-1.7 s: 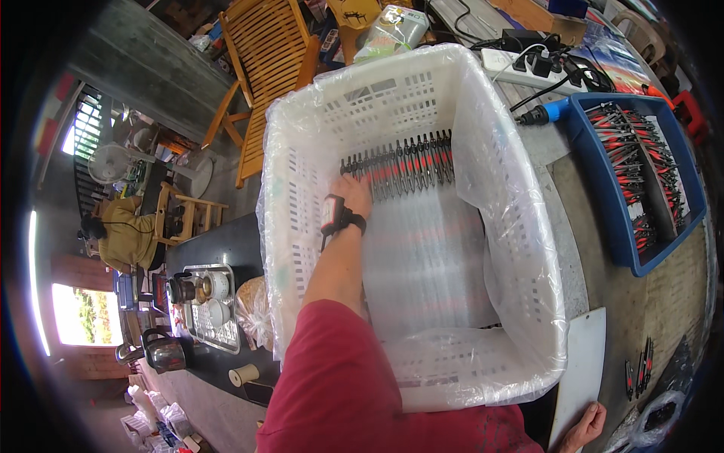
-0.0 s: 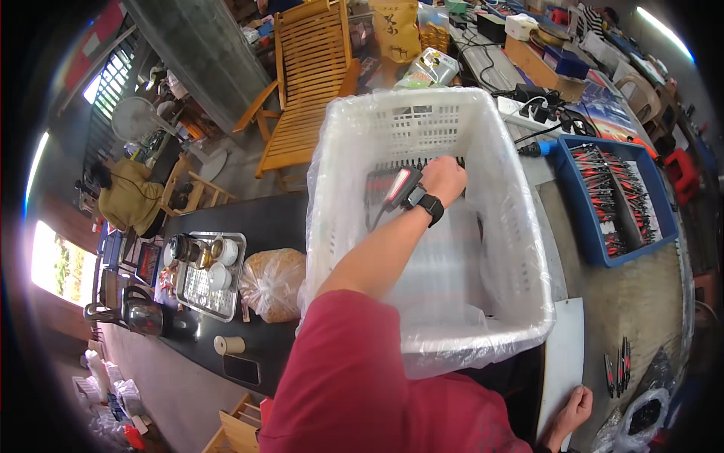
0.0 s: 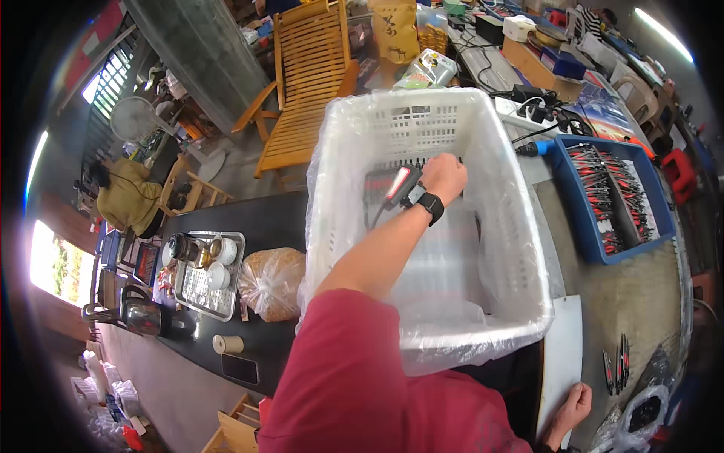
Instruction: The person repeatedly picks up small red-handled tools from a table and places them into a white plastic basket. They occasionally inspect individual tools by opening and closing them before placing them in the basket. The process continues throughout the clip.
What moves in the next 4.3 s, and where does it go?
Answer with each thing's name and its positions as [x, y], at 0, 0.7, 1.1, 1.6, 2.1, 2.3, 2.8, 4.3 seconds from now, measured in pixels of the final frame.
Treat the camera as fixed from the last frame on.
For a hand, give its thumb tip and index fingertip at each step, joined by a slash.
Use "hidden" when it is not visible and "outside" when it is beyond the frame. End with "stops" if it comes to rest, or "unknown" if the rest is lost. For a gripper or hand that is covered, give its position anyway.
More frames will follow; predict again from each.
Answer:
red and black hand tool: [608, 373] [608, 373] [605, 367] [610, 373] [544, 293] [515, 264] [455, 210] [479, 229]
left hand: [456, 165]/[455, 172] [592, 323]/[602, 306] [575, 345]/[580, 331] [589, 353]/[605, 346] [587, 367]/[591, 363] [600, 202]/[599, 184] [452, 193]/[448, 196] [477, 222]/[474, 225]
right hand: [581, 384]/[574, 389] [597, 399]/[597, 397] [606, 382]/[611, 378] [601, 394]/[610, 392] [591, 395]/[621, 378] [607, 389]/[621, 377] [578, 387]/[583, 380] [580, 391]/[584, 385]

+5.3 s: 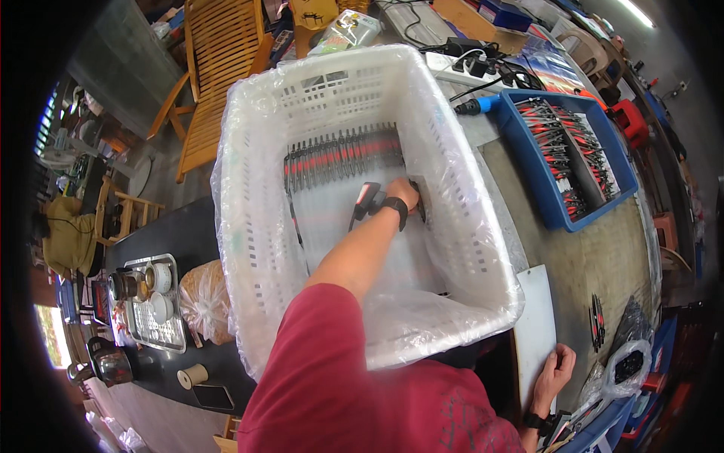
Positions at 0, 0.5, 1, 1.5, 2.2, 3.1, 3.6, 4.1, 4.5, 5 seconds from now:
red and black hand tool: [593, 328] [593, 328] [594, 327] [584, 320] [588, 324] [585, 370] [436, 98] [395, 190] [403, 199] [410, 201]
left hand: [411, 195]/[409, 200] [399, 190]/[398, 187] [393, 162]/[379, 173] [432, 173]/[421, 183] [480, 163]/[469, 173] [557, 364]/[558, 362] [444, 89]/[439, 103] [392, 185]/[391, 189] [403, 193]/[400, 194] [406, 196]/[404, 198]
right hand: [554, 356]/[558, 350] [552, 356]/[555, 349] [597, 350]/[600, 345] [590, 337]/[594, 336] [601, 346]/[598, 349] [598, 374]/[596, 373] [569, 341]/[573, 333] [557, 345]/[561, 338] stops

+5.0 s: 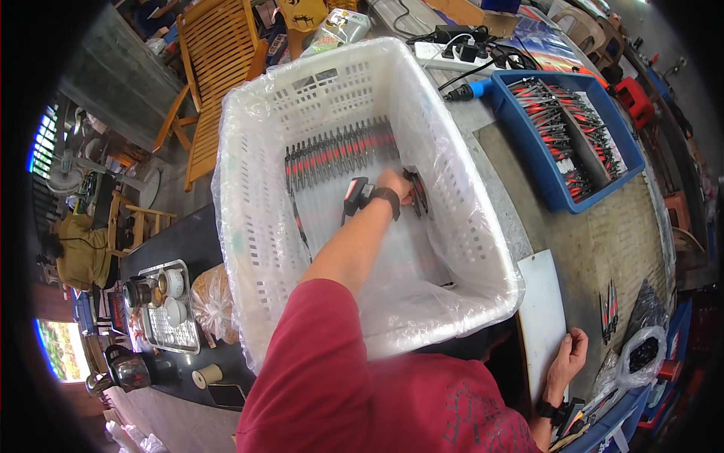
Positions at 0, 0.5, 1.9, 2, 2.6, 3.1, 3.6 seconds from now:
left hand: [408, 188]/[406, 190] [410, 185]/[409, 185] [420, 155]/[419, 145] [398, 171]/[392, 155] [374, 216]/[360, 193] [377, 220]/[363, 198] [396, 136]/[392, 131]
right hand: [569, 338]/[572, 331] [568, 338]/[571, 331] [599, 330]/[602, 330] [597, 331]/[602, 331] [600, 341]/[604, 337] [608, 350]/[610, 345] [608, 348]/[609, 343]

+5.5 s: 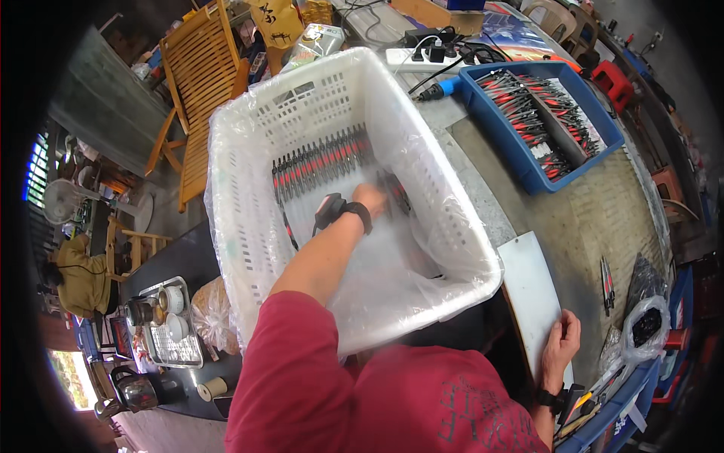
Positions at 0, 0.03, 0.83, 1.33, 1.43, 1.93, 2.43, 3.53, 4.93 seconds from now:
red and black hand tool: [610, 282] [610, 282] [610, 282] [610, 282] [610, 282] [610, 282] [610, 282] [605, 273] [364, 124]
left hand: [383, 196]/[380, 200] [383, 196]/[381, 200] [388, 195]/[384, 200] [389, 192]/[388, 197] [389, 192]/[388, 196] [387, 194]/[387, 196] [379, 184]/[377, 189] [465, 180]/[461, 181] [375, 126]/[374, 127]
right hand: [560, 324]/[563, 313] [560, 324]/[563, 313] [560, 323]/[563, 315] [560, 325]/[563, 315] [560, 325]/[563, 315] [559, 325]/[561, 316] [555, 325]/[558, 316] [604, 289]/[605, 292] [573, 314]/[584, 298]

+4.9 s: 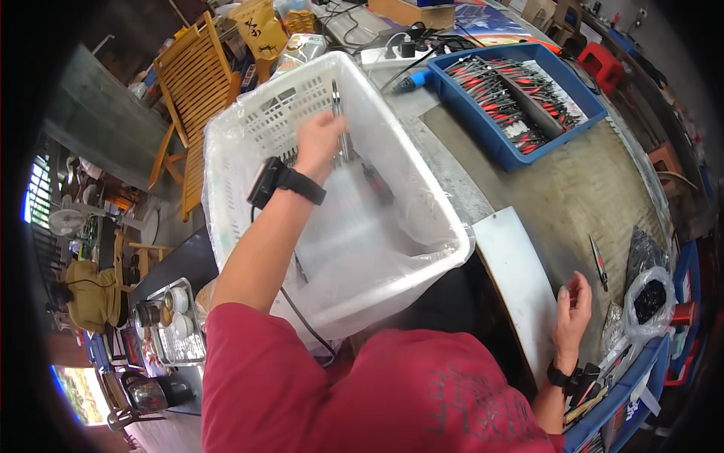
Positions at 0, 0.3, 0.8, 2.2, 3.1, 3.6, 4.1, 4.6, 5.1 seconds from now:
red and black hand tool: [339, 120] [360, 185] [367, 190] [366, 188] hidden hidden hidden hidden hidden
red and black hand tool: [598, 264] [598, 264] [598, 264] [598, 264] [591, 256] [559, 271] [538, 246] [400, 146] [361, 149]
left hand: [348, 121]/[349, 122] [360, 183]/[357, 189] [368, 190]/[365, 193] [364, 186]/[362, 192] [352, 124]/[349, 133] [533, 248]/[554, 242] [522, 252]/[524, 242] [404, 149]/[406, 151] [364, 147]/[362, 151]
right hand: [565, 290]/[576, 273] [549, 298]/[556, 283] [552, 297]/[555, 284] [551, 295]/[555, 284] [591, 279]/[597, 275] [582, 297]/[592, 290] [571, 297]/[594, 276] [544, 296]/[550, 284] [545, 295]/[551, 284]

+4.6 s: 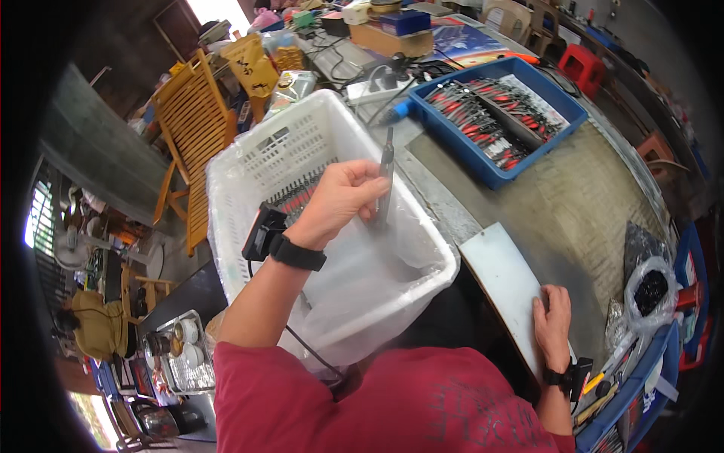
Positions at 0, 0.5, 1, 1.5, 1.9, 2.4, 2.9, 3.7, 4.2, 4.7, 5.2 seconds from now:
red and black hand tool: [386, 178] [351, 183] [348, 199] [356, 219] [360, 221] [359, 220] [360, 218] [356, 221] hidden hidden hidden
left hand: [388, 181]/[391, 182] [353, 181]/[352, 185] [352, 189]/[348, 194] [358, 217]/[355, 219] [361, 219]/[358, 223] [361, 221]/[355, 226] [362, 219]/[358, 223] [357, 219]/[349, 231] [343, 167]/[341, 175] [530, 347]/[532, 328] [482, 340]/[479, 337]
right hand: [540, 303]/[546, 291] [542, 303]/[546, 291] [542, 303]/[547, 290] [543, 304]/[548, 293] [544, 304]/[549, 293] [544, 304]/[549, 293] [544, 305]/[548, 293] [538, 306]/[544, 296] [532, 302]/[539, 292] [532, 297]/[536, 289] [526, 293]/[526, 290]

